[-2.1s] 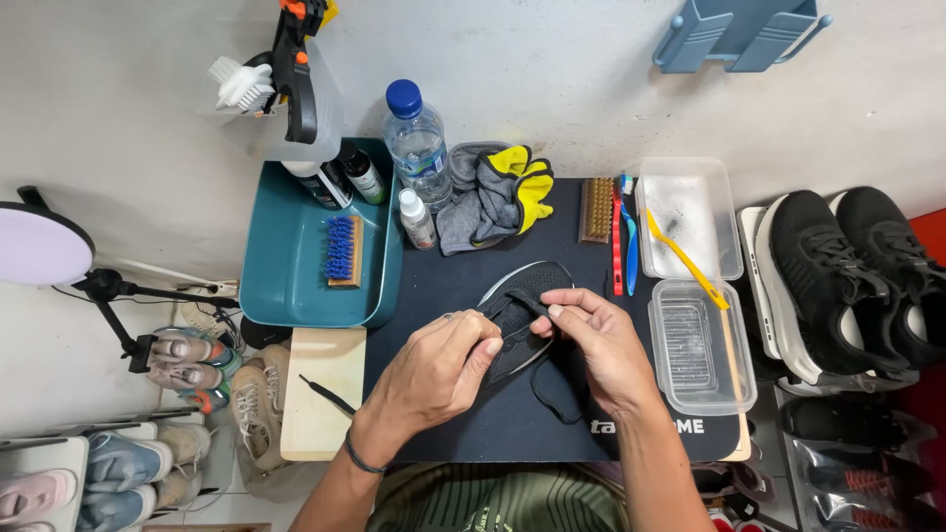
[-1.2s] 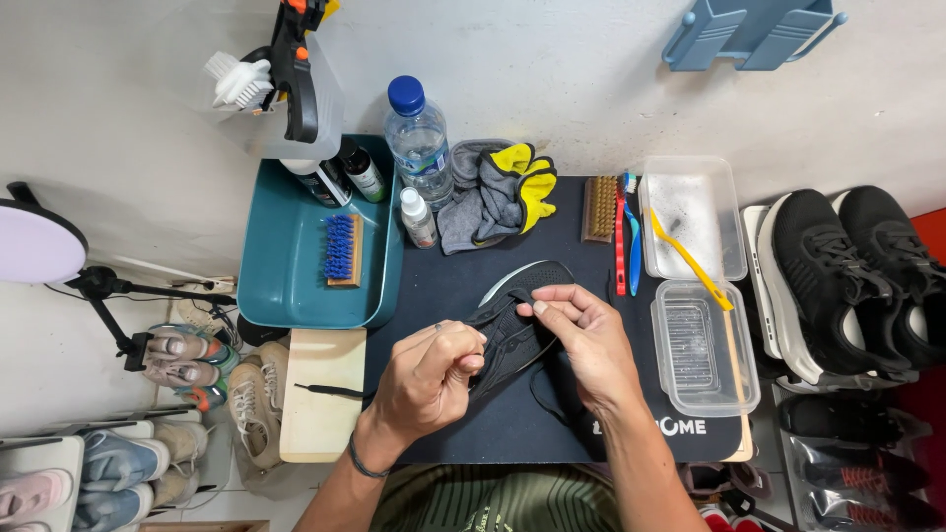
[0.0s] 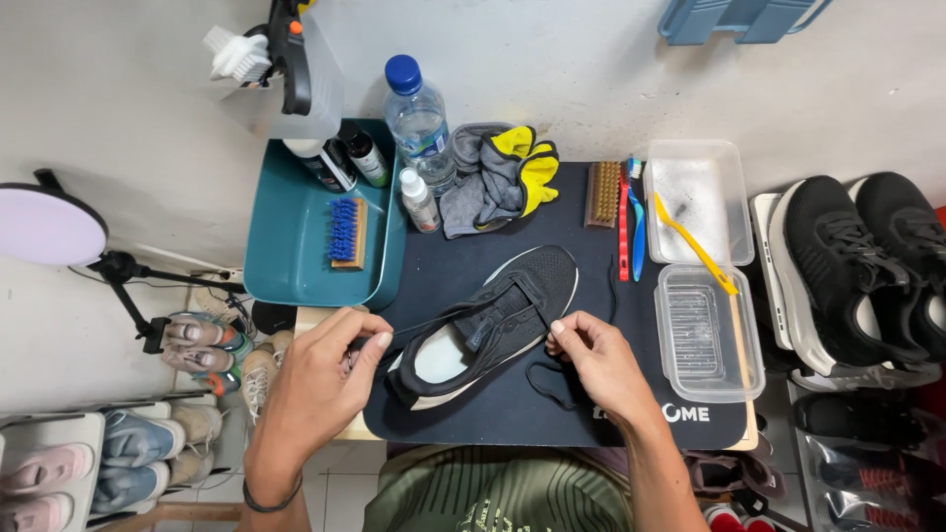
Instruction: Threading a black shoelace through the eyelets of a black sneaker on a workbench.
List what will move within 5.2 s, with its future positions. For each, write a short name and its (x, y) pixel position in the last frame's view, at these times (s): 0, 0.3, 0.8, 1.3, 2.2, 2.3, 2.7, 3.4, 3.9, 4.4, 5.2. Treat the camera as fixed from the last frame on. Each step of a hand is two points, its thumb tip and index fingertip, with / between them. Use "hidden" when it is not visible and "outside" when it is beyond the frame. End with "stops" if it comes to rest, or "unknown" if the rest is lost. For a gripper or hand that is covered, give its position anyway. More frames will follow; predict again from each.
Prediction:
black sneaker with white sole: (488, 325) (488, 325) (488, 325) (514, 300) (491, 279) (489, 279) (482, 278) (481, 289) (478, 297) (484, 292) (477, 295)
black shoelace: (525, 300) (515, 296) (514, 295) (546, 319) (552, 325) (557, 330) (573, 321) (529, 338) (519, 284) (520, 284) (525, 304)
left hand: (382, 337)/(386, 343) (357, 346)/(350, 364) (321, 345)/(328, 341) (507, 333)/(508, 321) (511, 278)/(526, 260) (508, 280)/(523, 259) (500, 280)/(514, 257) (499, 315)/(498, 267) (440, 334)/(439, 339) (469, 323)/(457, 294) (476, 331)/(448, 280)
right hand: (554, 325)/(551, 344) (550, 326)/(542, 340) (546, 330)/(538, 341) (565, 328)/(553, 343) (575, 342)/(565, 341) (582, 342)/(567, 336) (619, 347)/(603, 380) (558, 299)/(551, 305) (534, 293)/(530, 289) (531, 292)/(532, 284) (543, 286)/(539, 283)

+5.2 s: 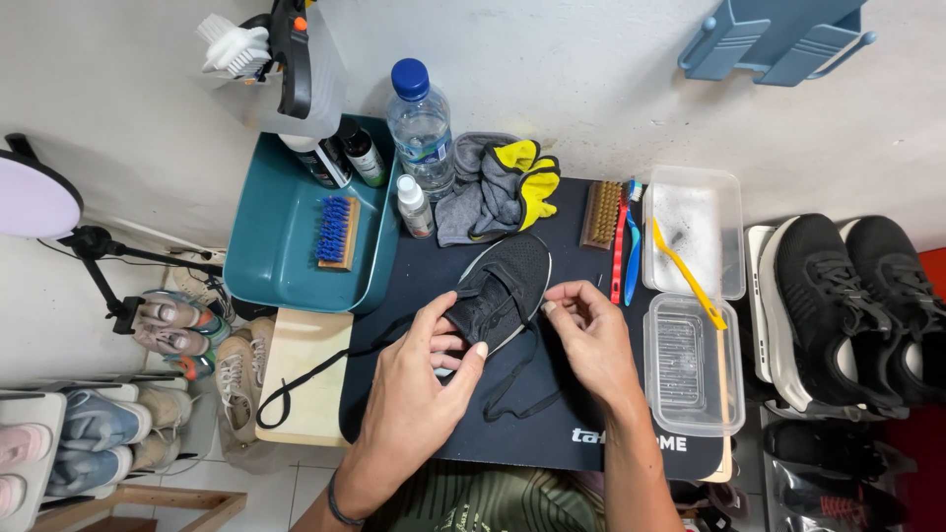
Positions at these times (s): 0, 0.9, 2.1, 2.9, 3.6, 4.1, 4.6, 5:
black sneaker with white sole: (482, 310) (478, 335) (524, 341) stops
black shoelace: (529, 322) (519, 298) (568, 322) (584, 312) (556, 320) (577, 326) (564, 308) (585, 274)
left hand: (481, 349)/(455, 293) (426, 331)/(426, 334) (570, 288)/(552, 237) (591, 348)/(564, 273) (559, 335)/(528, 266) (589, 312)/(559, 250) (554, 229)/(508, 159) (559, 284)/(540, 256)
right hand: (549, 305)/(544, 302) (537, 304)/(535, 302) (567, 343)/(570, 324) (588, 289)/(606, 283) (579, 299)/(568, 319) (564, 338)/(559, 352) (567, 356)/(555, 375) (597, 306)/(577, 317)

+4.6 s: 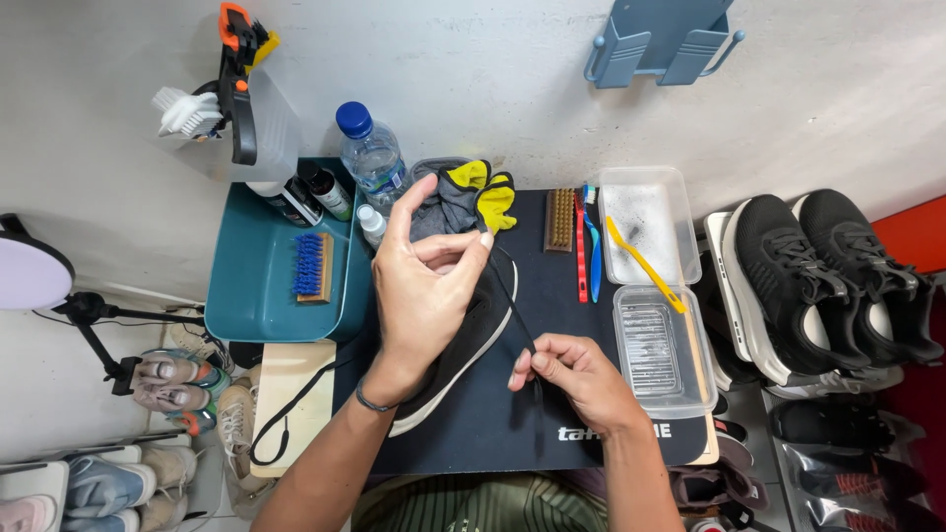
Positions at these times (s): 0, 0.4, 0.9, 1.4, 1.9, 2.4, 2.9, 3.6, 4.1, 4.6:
black sneaker with white sole: (461, 337) (461, 337) (461, 337) (461, 337) (461, 337) (431, 308) (441, 311) (437, 317) (435, 318) (411, 327)
black shoelace: (514, 307) (531, 274) (531, 316) (500, 352) (485, 344) (490, 298) (487, 298) (485, 270) (472, 271) (362, 340)
left hand: (488, 235)/(440, 178) (502, 284)/(487, 262) (514, 340)/(512, 332) (475, 357)/(474, 364) (475, 342)/(459, 353) (458, 308)/(454, 305) (471, 308)/(473, 307) (469, 310)/(457, 312) (446, 317)/(438, 319) (325, 372)/(318, 384)
right hand: (529, 353)/(521, 373) (549, 302)/(534, 316) (558, 293)/(550, 295) (489, 369)/(495, 327) (501, 345)/(497, 350) (499, 305)/(500, 302) (492, 301)/(491, 305) (472, 314)/(477, 292) (445, 340)/(479, 305) (452, 336)/(483, 300)

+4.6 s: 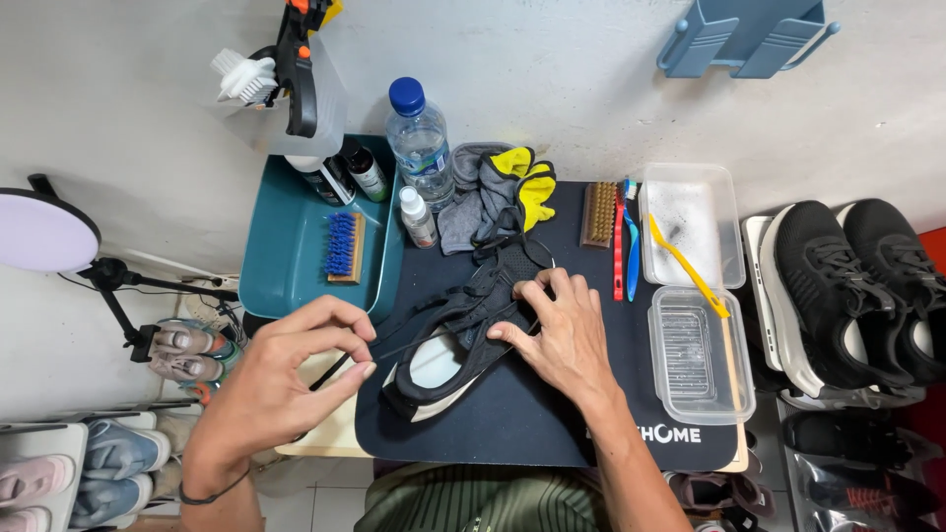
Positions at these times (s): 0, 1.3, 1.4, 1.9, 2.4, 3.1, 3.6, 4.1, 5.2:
black shoelace: (406, 332) (447, 356) (451, 351) (472, 303) (473, 325) (472, 303) (452, 295) (477, 302) (455, 335)
left hand: (368, 363)/(361, 375) (489, 313)/(488, 315) (484, 312)/(477, 312) (467, 302)/(464, 307) (485, 318)/(492, 310) (485, 310)/(489, 321) (470, 293)/(467, 310) (485, 317)/(493, 301) (464, 358)/(465, 353)
right hand: (489, 331)/(520, 296) (453, 358)/(445, 351) (461, 352)/(453, 348) (497, 308)/(486, 299) (477, 336)/(467, 325) (538, 273)/(555, 249) (544, 268)/(551, 245) stops

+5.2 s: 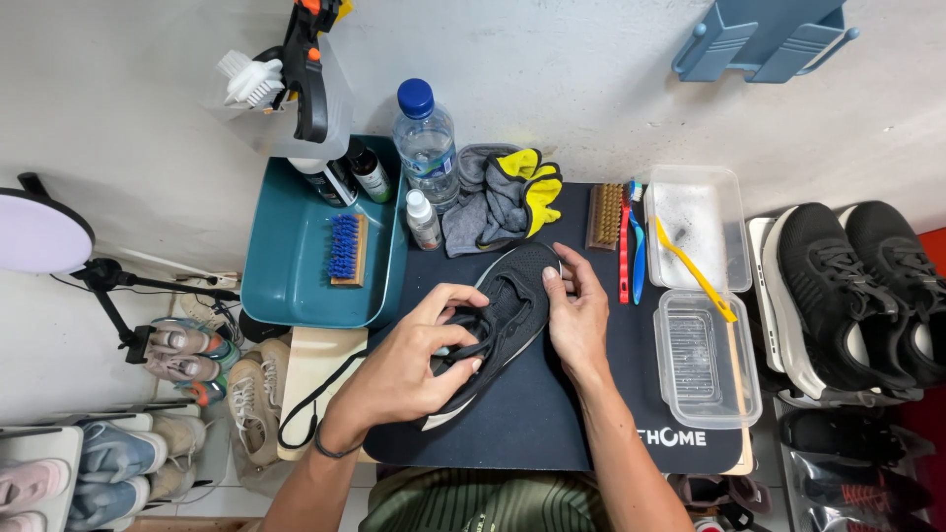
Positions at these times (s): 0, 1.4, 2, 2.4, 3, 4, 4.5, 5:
black sneaker with white sole: (492, 328) (513, 317) (495, 348) (494, 349) (494, 349) (506, 386) (513, 383) (513, 383)
black shoelace: (466, 343) (476, 363) (386, 319) (457, 278) (556, 243) (561, 231) stops
left hand: (475, 366)/(476, 361) (495, 371)/(508, 367) (379, 321)/(402, 323) (380, 312)/(396, 306) (436, 296)/(437, 260) (503, 332)/(500, 302) (547, 309)/(544, 311) (555, 292)/(563, 295)
right hand: (550, 271)/(557, 247) (565, 256)/(565, 231) (521, 308)/(495, 300) (545, 263)/(534, 240) (609, 228)/(617, 179) (571, 160)/(569, 154) (586, 140)/(585, 135) (581, 127)/(578, 116)

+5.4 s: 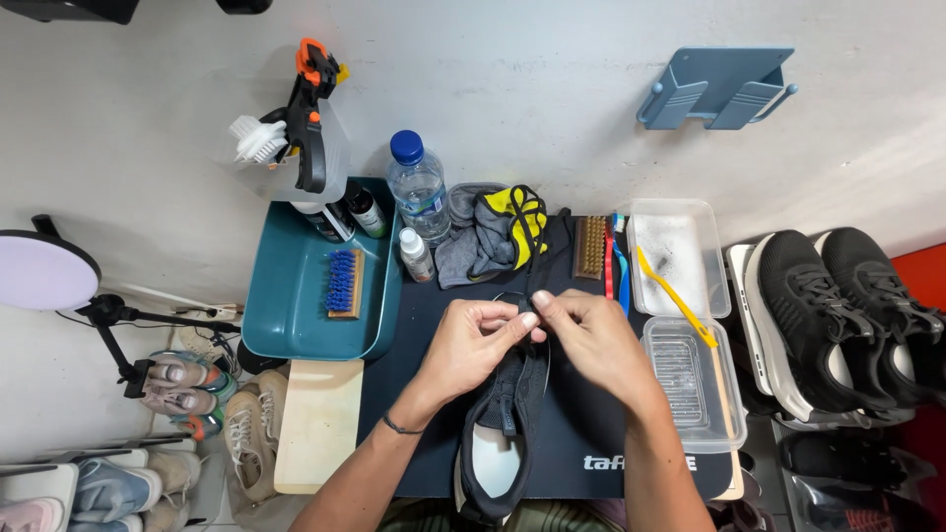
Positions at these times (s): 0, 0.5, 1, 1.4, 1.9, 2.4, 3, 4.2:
black shoelace: (529, 288) (538, 308) (543, 290) (552, 295) (529, 299) (544, 295) (538, 317) (506, 289)
left hand: (537, 317)/(542, 320) (540, 337)/(552, 340) (550, 291)/(567, 287) (563, 299)/(573, 290) (552, 242)/(568, 239) (548, 304)/(555, 309) (537, 358)/(547, 364) (500, 236)/(512, 233)
right hand: (536, 293)/(535, 331) (541, 282)/(531, 291) (540, 300)/(536, 319) (543, 322)/(536, 324) (517, 382)/(527, 389) (561, 286)/(537, 306) (541, 271)/(529, 283) (523, 319)/(508, 302)

